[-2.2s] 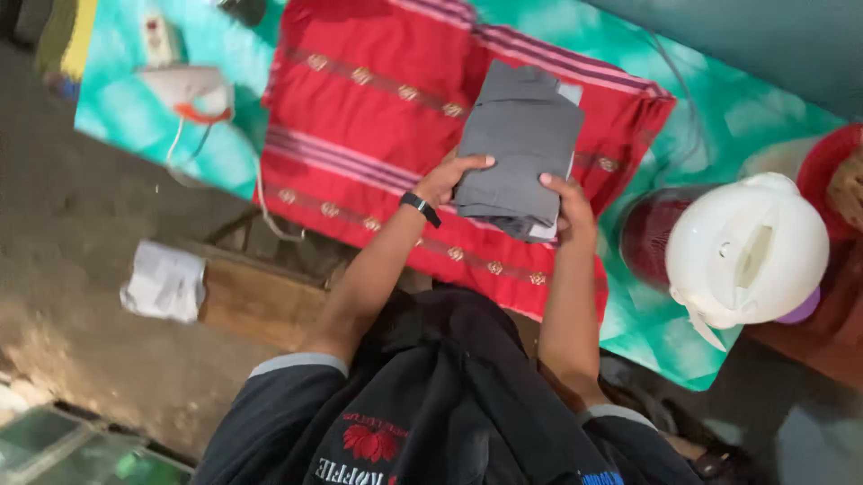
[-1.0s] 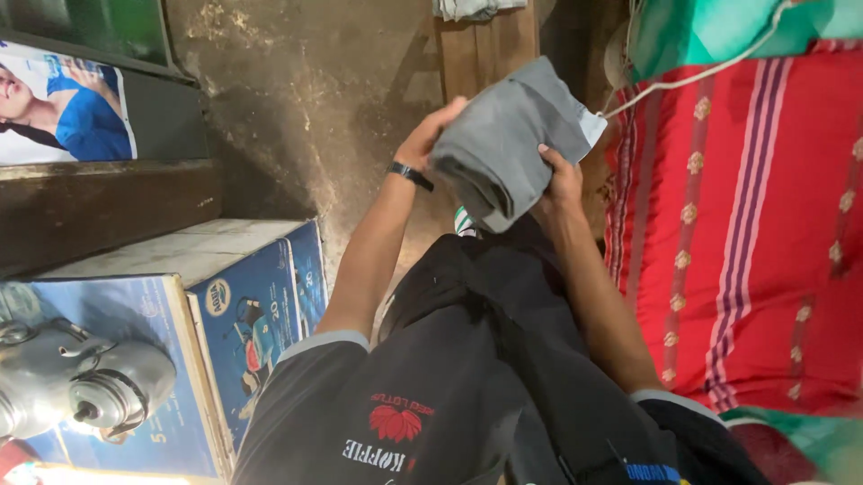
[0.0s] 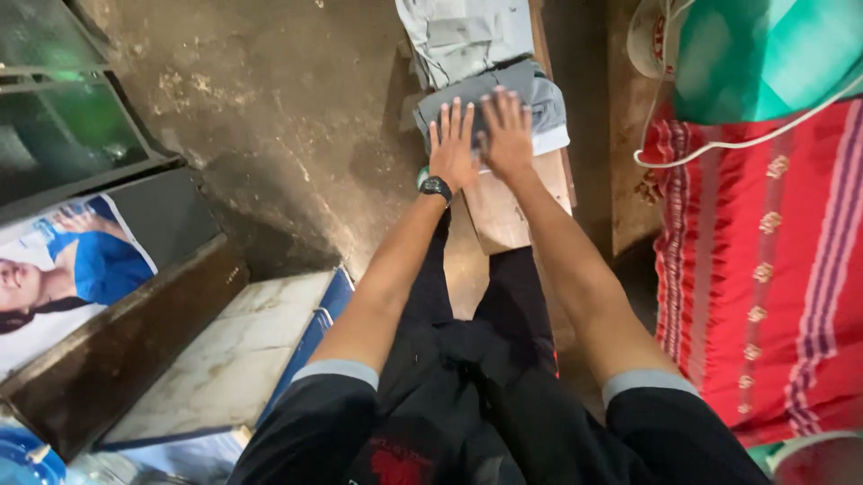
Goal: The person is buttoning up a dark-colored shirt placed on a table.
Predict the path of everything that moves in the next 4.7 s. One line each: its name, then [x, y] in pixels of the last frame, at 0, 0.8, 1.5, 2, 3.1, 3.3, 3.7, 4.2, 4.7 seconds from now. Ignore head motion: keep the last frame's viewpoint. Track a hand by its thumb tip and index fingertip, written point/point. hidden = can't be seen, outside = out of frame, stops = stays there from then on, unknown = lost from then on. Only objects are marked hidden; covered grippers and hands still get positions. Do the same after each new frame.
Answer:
folded grey garment: [492, 115] outside stops
red striped cloth: [789, 276] [789, 276] [789, 276] outside outside outside outside outside outside
left hand: [476, 154]/[469, 102] [489, 144]/[469, 89] [623, 277]/[667, 249] [843, 286]/outside outside outside outside outside outside
right hand: [485, 130]/[491, 93] [511, 150]/[542, 111] [633, 354]/[670, 375] [778, 403]/[803, 420] outside outside outside outside outside

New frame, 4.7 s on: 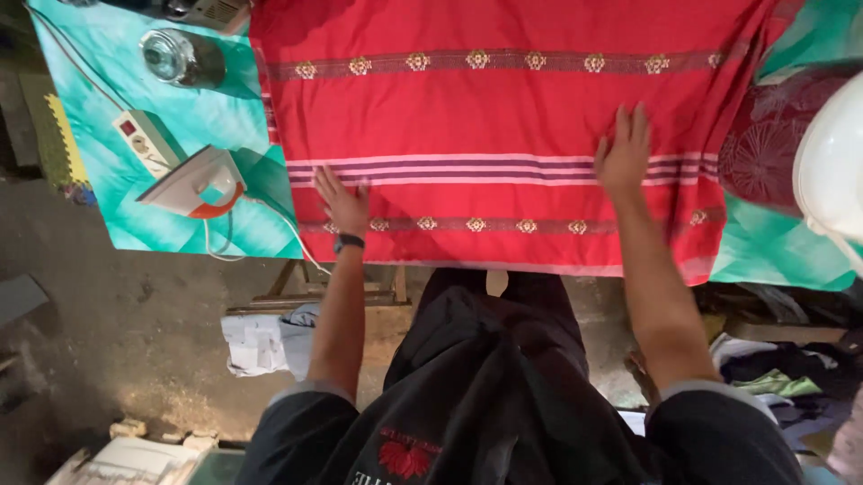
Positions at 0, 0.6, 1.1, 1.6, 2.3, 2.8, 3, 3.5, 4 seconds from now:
red striped cloth: [492, 128] [494, 154] [497, 162] [480, 169] [699, 128] stops
left hand: [367, 180]/[321, 162] [295, 210]/[278, 211] [289, 203]/[281, 202] [282, 198]/[279, 197] outside unknown
right hand: [603, 136]/[625, 103] [572, 233]/[598, 210] [551, 231]/[591, 210] [539, 236]/[579, 215] [523, 279]/[548, 277] [541, 313]/[553, 319] [549, 309]/[559, 315] [571, 311]/[580, 316] [600, 277]/[608, 284]

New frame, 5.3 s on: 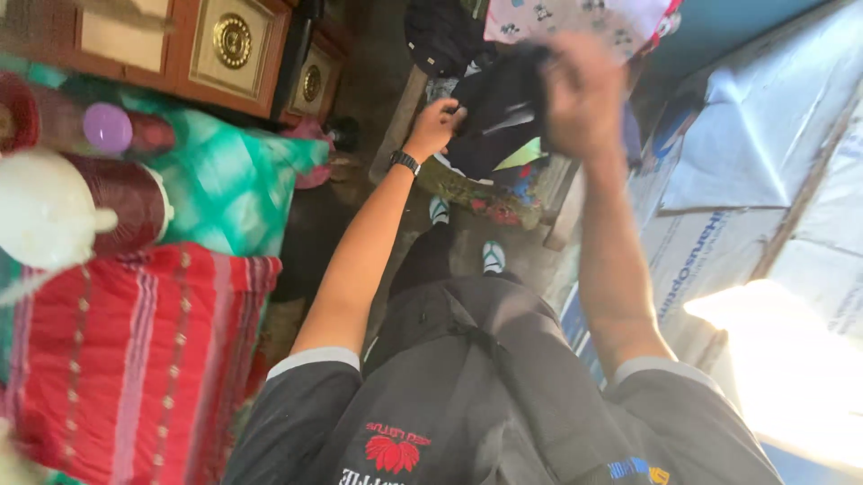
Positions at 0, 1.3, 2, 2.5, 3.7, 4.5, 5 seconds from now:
dark navy garment with pale patches: [510, 94] [436, 241] [245, 392] [360, 269] [317, 365] [312, 425] [304, 403]
left hand: [462, 111]/[460, 105] [433, 336]/[426, 327] [282, 329]/[262, 320] [340, 292]/[304, 301] [317, 319]/[309, 322] [345, 408]/[335, 412] [302, 370]/[300, 373]
right hand: [553, 69]/[549, 48] [410, 115]/[403, 110] [349, 185]/[348, 183] [370, 256]/[371, 264] [278, 332]/[277, 322] [294, 361]/[283, 362] [280, 384]/[276, 375]

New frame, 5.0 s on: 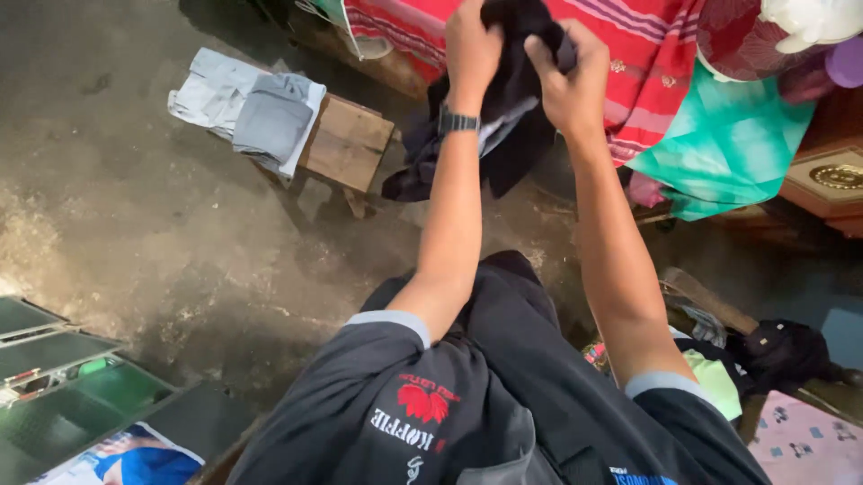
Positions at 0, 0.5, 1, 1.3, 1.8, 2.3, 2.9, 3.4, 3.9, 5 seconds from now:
dark navy garment with pale patches: [506, 101] [465, 107] [410, 146] [432, 105] [388, 65] [350, 20] outside outside outside outside
left hand: [490, 13]/[485, 4] [411, 69]/[416, 40] [296, 148]/[282, 128] [392, 92]/[352, 59] unknown
right hand: [527, 42]/[541, 41] [495, 107]/[494, 83] [518, 95]/[513, 68] [475, 42]/[476, 25] [515, 19]/[511, 11] outside outside/[538, 14] outside outside outside

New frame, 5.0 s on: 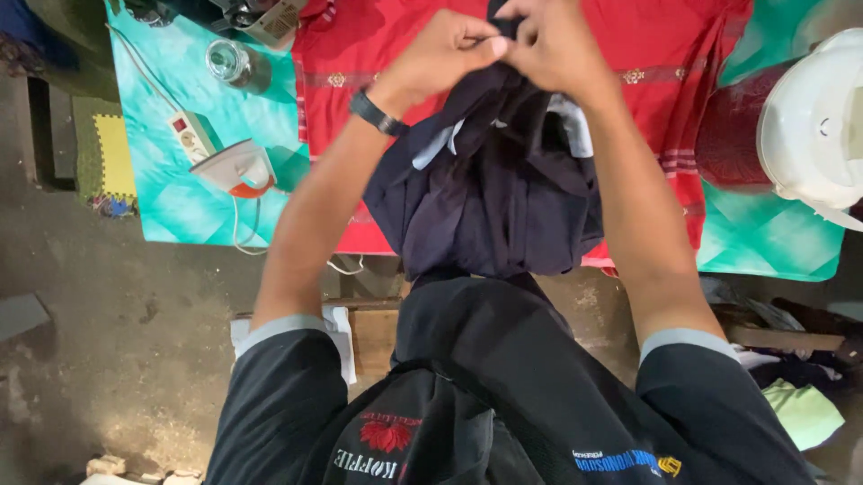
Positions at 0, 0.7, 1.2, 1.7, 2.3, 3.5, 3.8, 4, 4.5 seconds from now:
dark navy garment with pale patches: [488, 168] [513, 160] [503, 172] [508, 165] [495, 168] [486, 140] [469, 205] [444, 219] [418, 204]
left hand: [504, 54]/[499, 62] [450, 119]/[450, 116] [512, 88]/[491, 20] [476, 58]/[474, 47] [498, 75]/[493, 62] [334, 78]/[336, 68] [427, 182]/[413, 189] [438, 180]/[429, 174] [399, 161]/[397, 152]

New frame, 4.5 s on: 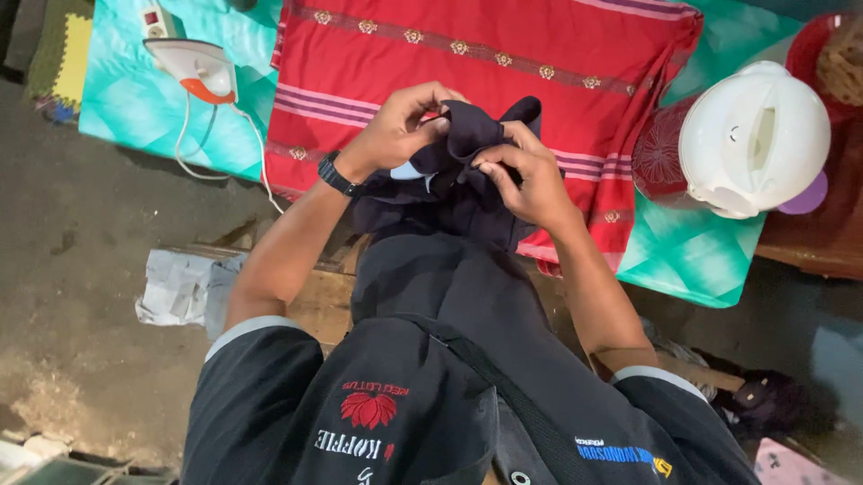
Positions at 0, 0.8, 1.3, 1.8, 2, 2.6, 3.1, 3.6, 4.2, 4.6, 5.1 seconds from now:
dark navy garment with pale patches: [458, 175] [456, 150] [472, 151] [432, 144] [436, 152] [445, 163] stops
left hand: [451, 127]/[451, 118] [461, 82]/[463, 79] [452, 87]/[450, 81] [434, 70]/[415, 60] [434, 83]/[415, 75] [437, 112]/[428, 104] [442, 113]/[430, 108] [443, 114]/[437, 112] [436, 118]/[466, 99] [442, 127]/[456, 119] [430, 115]/[441, 109]
right hand: [483, 166]/[482, 160] [522, 104]/[515, 107] [533, 104]/[526, 110] [439, 183]/[435, 177] [477, 134]/[476, 130] [468, 129]/[469, 119] [464, 124]/[470, 119] [462, 127]/[465, 115] [454, 129]/[459, 118] [453, 131]/[461, 119] [459, 126]/[463, 115]

